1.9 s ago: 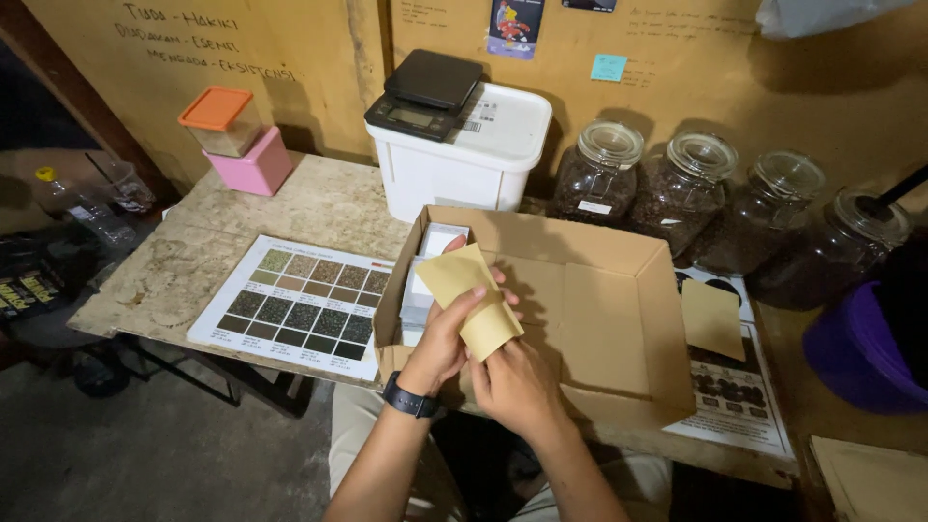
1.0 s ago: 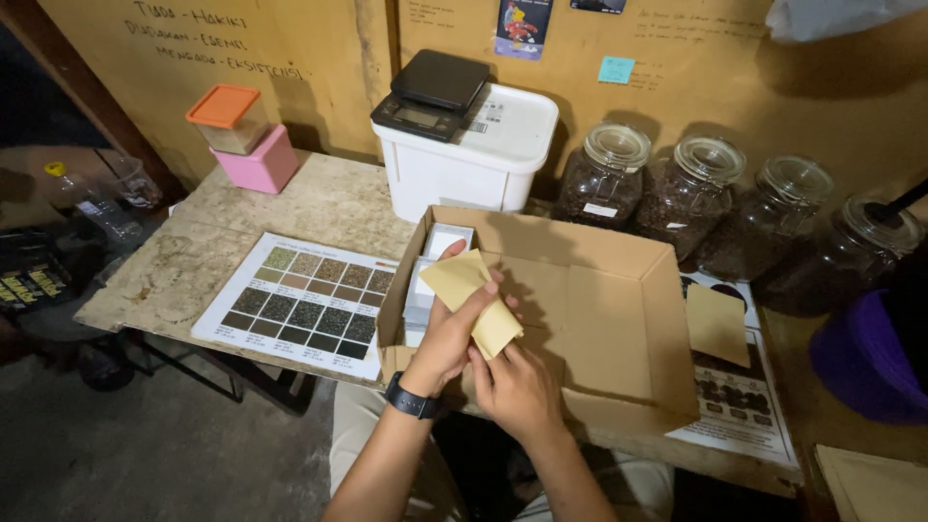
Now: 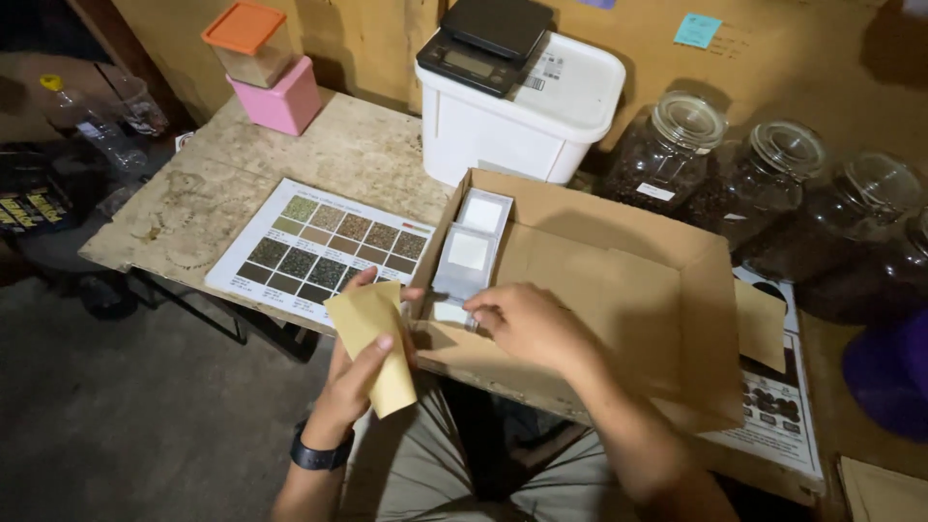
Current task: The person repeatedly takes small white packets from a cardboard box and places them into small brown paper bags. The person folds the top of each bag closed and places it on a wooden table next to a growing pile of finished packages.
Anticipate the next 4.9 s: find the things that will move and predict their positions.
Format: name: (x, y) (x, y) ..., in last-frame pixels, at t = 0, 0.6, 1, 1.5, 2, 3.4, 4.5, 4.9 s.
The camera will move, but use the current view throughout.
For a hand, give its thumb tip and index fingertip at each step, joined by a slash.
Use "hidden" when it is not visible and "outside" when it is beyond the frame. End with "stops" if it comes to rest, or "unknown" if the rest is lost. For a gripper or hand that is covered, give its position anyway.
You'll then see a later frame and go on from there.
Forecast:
small brown paper bag: (374, 345) (377, 346) (378, 347) (432, 270) (488, 265) (484, 262) (489, 265) (490, 267)
small white packet: (451, 312) (446, 301) (453, 284) (560, 308) (568, 323) (554, 316) stops
left hand: (387, 335)/(372, 269) (399, 338)/(380, 270) (400, 337)/(381, 272) (439, 248)/(397, 221) (511, 255)/(450, 213) (517, 249)/(453, 209) (522, 261)/(455, 210) (535, 280)/(462, 210)
right hand: (482, 312)/(467, 314) (468, 320)/(459, 300) (474, 287)/(473, 273) (569, 277)/(560, 276) (558, 282)/(552, 282) (546, 293)/(557, 269) (540, 292)/(538, 274) (538, 303)/(529, 296)

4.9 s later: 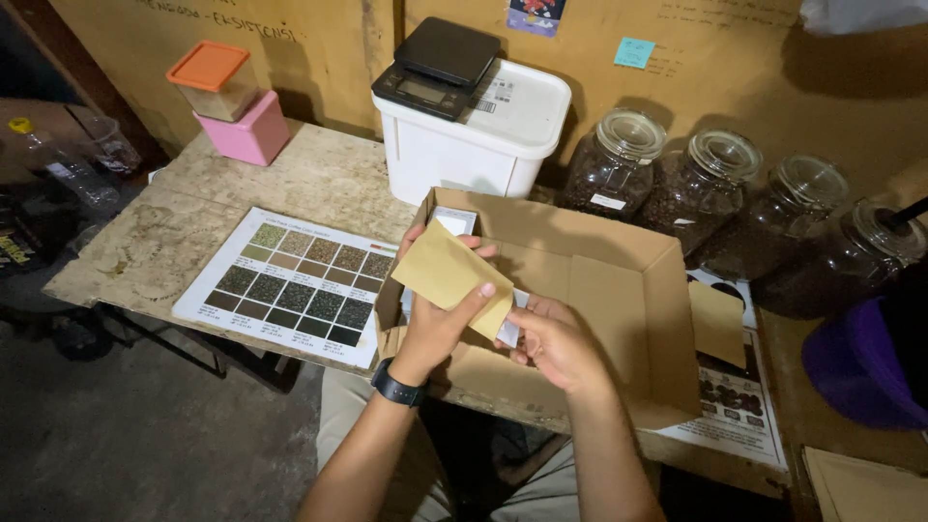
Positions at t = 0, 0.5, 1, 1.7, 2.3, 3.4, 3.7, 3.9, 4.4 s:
small brown paper bag: (452, 278) (487, 246) (459, 263) (455, 262) (459, 259) (500, 256) (540, 267) (541, 274) (511, 294)
small white packet: (510, 320) (529, 294) (510, 297) (497, 291) (495, 282) hidden hidden hidden hidden
left hand: (495, 288)/(423, 226) (478, 266)/(409, 216) (476, 252)/(407, 218) (462, 238)/(411, 224) (454, 234)/(417, 227) (473, 245)/(480, 242) (529, 298)/(520, 283) (530, 315)/(521, 293) (518, 290)/(508, 300)
right hand: (503, 311)/(495, 305) (519, 290)/(523, 283) (499, 298)/(502, 292) (493, 295)/(494, 287) (498, 293)/(498, 283) (518, 294)/(513, 286) (564, 284)/(612, 263) (561, 282)/(587, 267) (532, 279)/(524, 286)

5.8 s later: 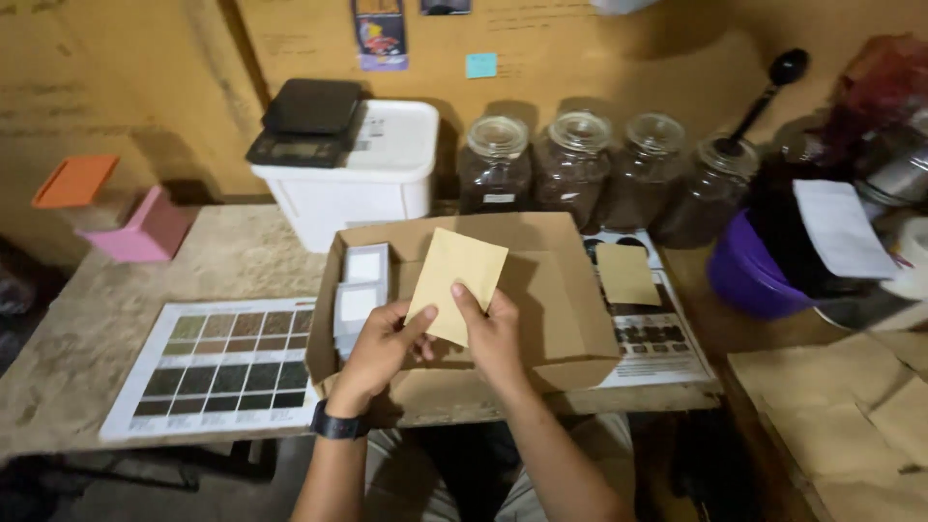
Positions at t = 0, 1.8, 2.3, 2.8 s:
small brown paper bag: (457, 286) outside outside outside
right hand: (450, 286)/(449, 293) outside outside outside

